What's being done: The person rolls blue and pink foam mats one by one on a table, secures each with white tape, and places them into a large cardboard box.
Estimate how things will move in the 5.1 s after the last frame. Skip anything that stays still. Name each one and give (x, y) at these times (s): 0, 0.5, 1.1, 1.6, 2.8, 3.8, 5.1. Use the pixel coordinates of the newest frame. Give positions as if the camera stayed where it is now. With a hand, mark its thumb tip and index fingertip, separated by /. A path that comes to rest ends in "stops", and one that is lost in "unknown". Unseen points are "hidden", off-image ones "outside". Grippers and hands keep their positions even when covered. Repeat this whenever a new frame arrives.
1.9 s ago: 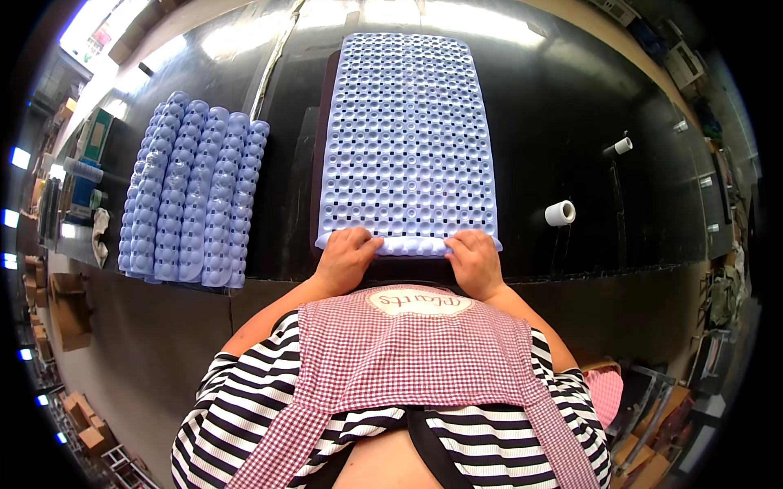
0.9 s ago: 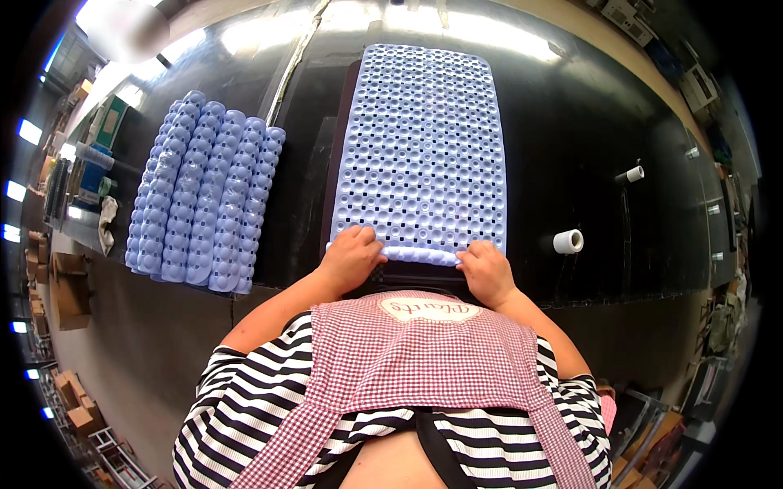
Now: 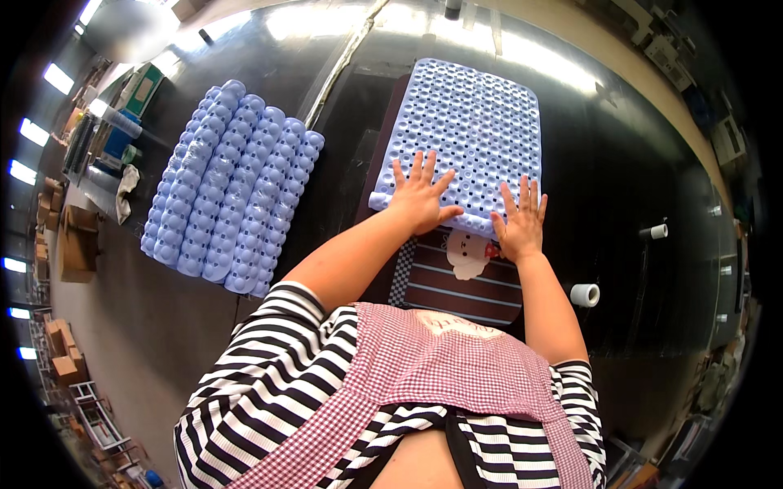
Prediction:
blue perforated bath mat: (467, 144) (471, 142) (453, 185) (470, 170) (449, 208) (461, 193) (444, 211)
left hand: (458, 214)/(448, 174) (447, 194)/(453, 185) (426, 271)/(438, 248) (461, 186)/(465, 162) (437, 276)/(452, 243) (452, 217)/(471, 196) (445, 239)/(465, 223)
right hand: (492, 218)/(503, 189) (461, 237)/(485, 200) (472, 280)/(477, 269) (468, 247)/(473, 221) (460, 269)/(460, 251) (591, 297)/(590, 283) (496, 189)/(502, 195)

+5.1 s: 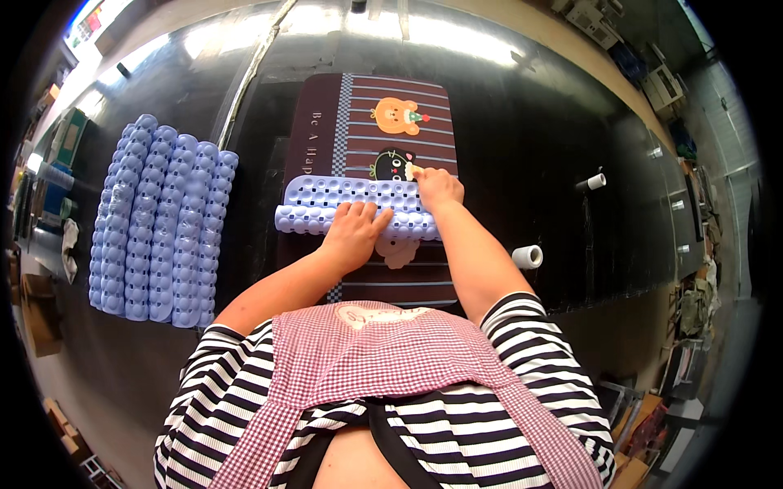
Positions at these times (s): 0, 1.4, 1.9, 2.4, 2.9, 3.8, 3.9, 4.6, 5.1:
blue perforated bath mat: (367, 205) (378, 209) (367, 208) (378, 222) (385, 225) (385, 229) (383, 230) (381, 232) (375, 221)
left hand: (372, 232)/(389, 213) (377, 234)/(393, 214) (394, 232)/(390, 217) (421, 198)/(416, 190) (426, 190)/(411, 196) (430, 188)/(417, 189) (428, 187)/(415, 189) (434, 189)/(418, 193) (418, 169)/(419, 190)
right hand: (417, 173)/(425, 177) (426, 192)/(431, 190) (422, 199)/(423, 185) (428, 189)/(428, 183) stops

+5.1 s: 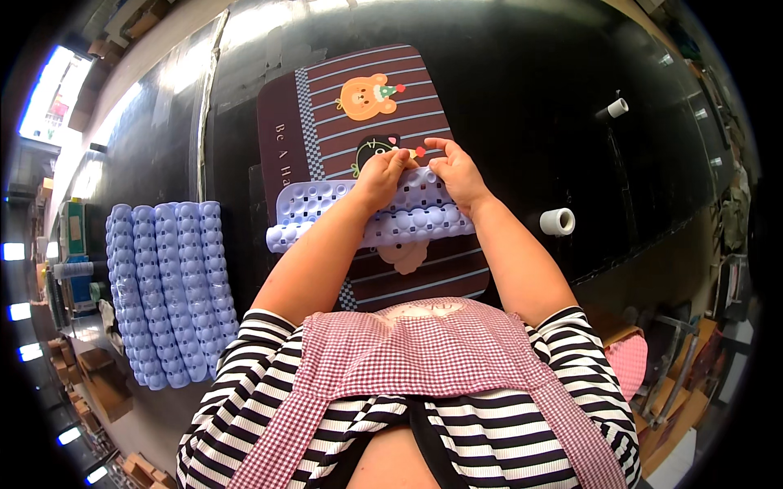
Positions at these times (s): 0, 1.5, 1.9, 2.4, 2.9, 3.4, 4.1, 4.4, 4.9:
blue perforated bath mat: (377, 220) (374, 198) (375, 246) (369, 267) (374, 259) (365, 240) (347, 163) (346, 149) (359, 189)
white tape roll: (557, 221) (554, 222) (536, 209) (386, 249) (388, 317) (369, 210) (353, 180) (348, 124) (369, 232)
left hand: (407, 150)/(416, 172) (356, 223)/(369, 195) (359, 267)/(372, 246) (379, 272)/(373, 231) (379, 229)/(371, 222) (346, 272)/(347, 251) (341, 185)/(336, 149) (336, 167)/(330, 140) (339, 172)/(334, 168)
right hand: (430, 165)/(425, 146) (568, 220)/(563, 201) (544, 200)/(540, 189) (388, 239)/(387, 234) (381, 290)/(393, 216) (369, 204)/(367, 182) (358, 175)/(348, 157) (355, 127)/(351, 130) (380, 230)/(370, 206)

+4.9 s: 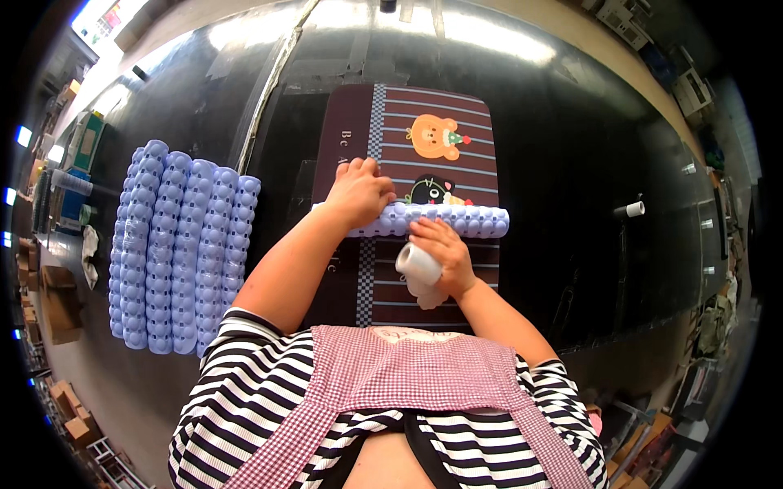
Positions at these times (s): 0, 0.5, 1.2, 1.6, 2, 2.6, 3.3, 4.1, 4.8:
blue perforated bath mat: (410, 220) (409, 161) (385, 156) (90, 232) (113, 244) (115, 239) hidden hidden hidden
white tape roll: (417, 264) (423, 132) (525, 278) (555, 286) (564, 295) (587, 315) (587, 315) (587, 315) hidden
stack of pink bath mats: (585, 457) (585, 457) (585, 457) (585, 457) (585, 457) (585, 457) (585, 457) outside (604, 479)
left hand: (391, 196)/(386, 191) (394, 196)/(400, 158) (389, 173)/(377, 147) (113, 243)/(87, 229) (132, 249)/(107, 237) (358, 296)/(360, 285) (435, 361)/(452, 360) (510, 400)/(521, 395) (582, 384)/(584, 383)
right hand: (414, 263)/(413, 238) (418, 137)/(414, 136) (531, 268)/(526, 263) (565, 281)/(559, 279) (573, 285)/(567, 287) (568, 348)/(568, 342) (461, 452)/(460, 451) (511, 463)/(501, 441) (525, 470)/(523, 457)

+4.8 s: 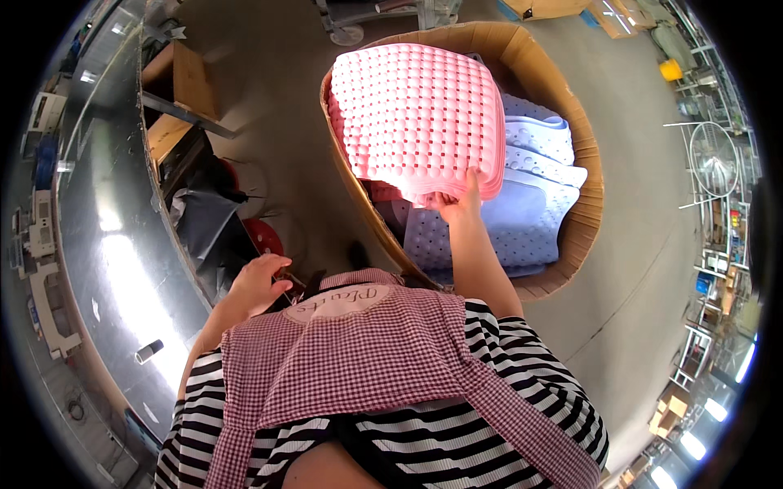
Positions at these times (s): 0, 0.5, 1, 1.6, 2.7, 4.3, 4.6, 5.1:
stack of pink bath mats: (416, 120) (412, 114) (428, 114) (429, 98) (397, 82) (481, 59) (478, 105) (258, 397)
left hand: (288, 287)/(287, 264) (281, 272)/(283, 249) (309, 249)/(312, 226) (410, 62)/(405, 58) (345, 128)/(379, 111) (341, 53)/(386, 43) (304, 126)/(348, 132) (396, 376)/(450, 367)
right hand: (475, 168)/(456, 171) (452, 181)/(430, 194) (434, 174)/(421, 178) (435, 196)/(431, 200) (454, 222)/(432, 217) (607, 381)/(618, 357) (585, 413)/(601, 385) (609, 357)/(618, 317)

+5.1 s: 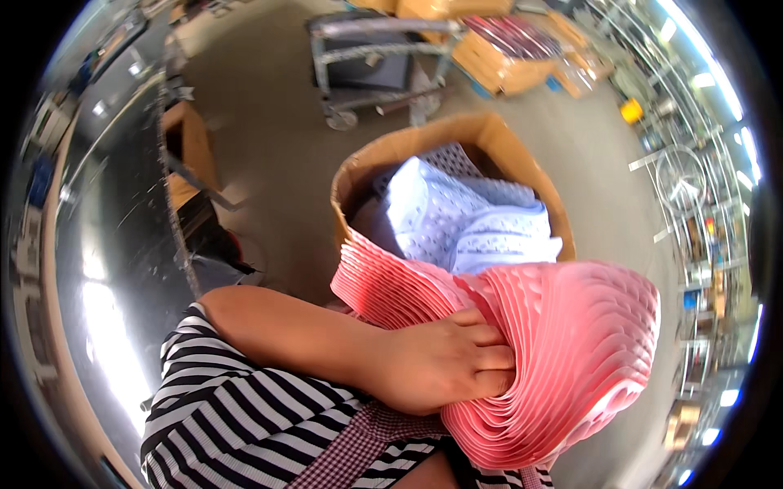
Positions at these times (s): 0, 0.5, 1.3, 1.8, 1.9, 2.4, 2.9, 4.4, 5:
stack of pink bath mats: (520, 336) (510, 309) outside outside outside outside outside hidden hidden
left hand: (462, 399)/(496, 384) (456, 406)/(489, 383) outside unknown
right hand: (596, 374)/(599, 345) (599, 275)/(588, 234) outside unknown

